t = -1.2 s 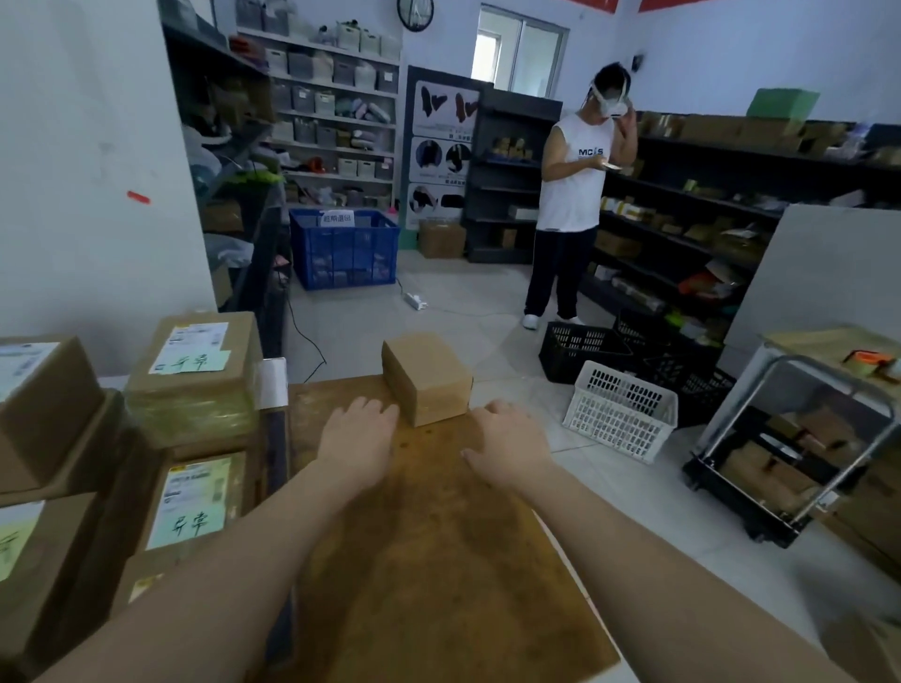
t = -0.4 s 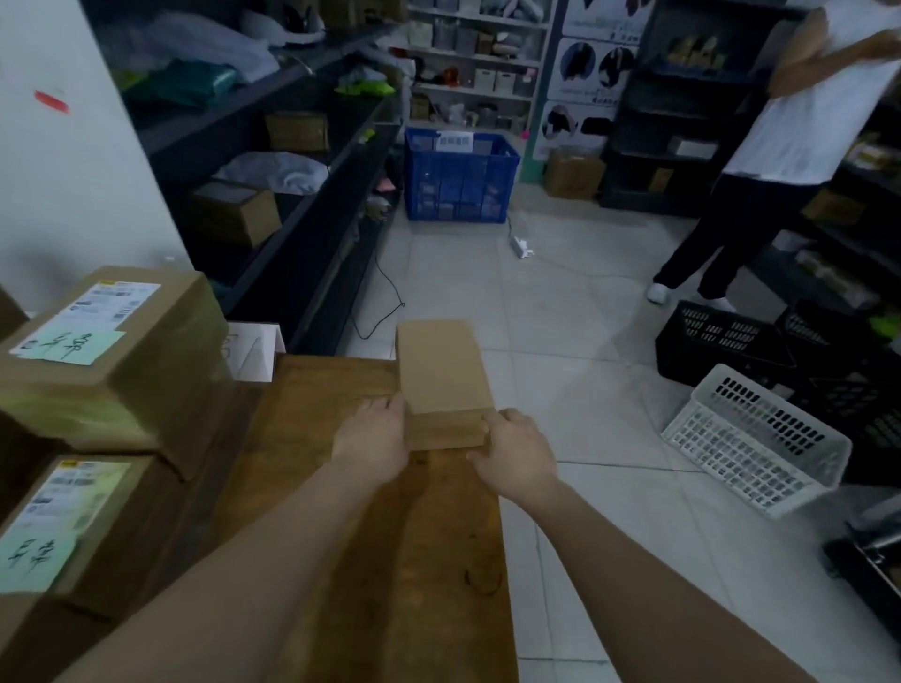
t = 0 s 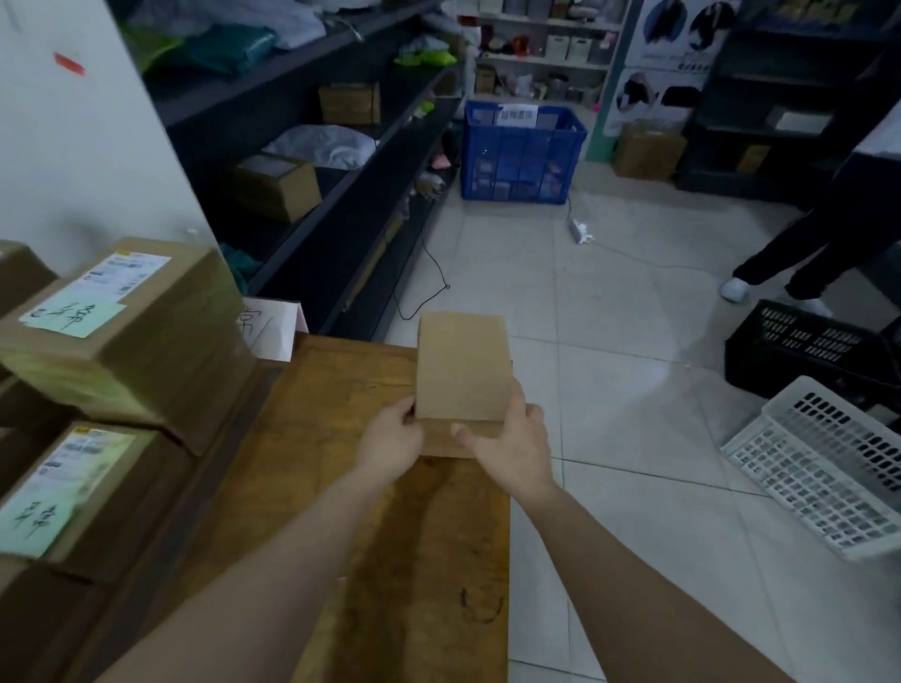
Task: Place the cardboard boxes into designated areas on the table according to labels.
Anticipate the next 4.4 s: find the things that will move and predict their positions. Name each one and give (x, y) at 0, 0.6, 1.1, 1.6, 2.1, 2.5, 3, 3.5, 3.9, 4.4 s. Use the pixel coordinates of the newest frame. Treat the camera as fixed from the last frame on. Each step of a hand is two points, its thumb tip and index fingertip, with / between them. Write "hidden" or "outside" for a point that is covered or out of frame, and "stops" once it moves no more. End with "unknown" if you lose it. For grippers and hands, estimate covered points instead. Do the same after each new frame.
cardboard box with shipping label and green note: (463, 383) (401, 432) (299, 460) (32, 528) outside outside outside outside outside outside
left hand: (419, 419)/(425, 391) (335, 429)/(331, 390) (240, 499)/(256, 478) (9, 593)/(4, 523) outside outside outside outside outside outside
right hand: (451, 423)/(504, 383) (458, 434)/(448, 458) (413, 498)/(343, 509) (146, 554)/(177, 519) outside outside outside outside outside outside

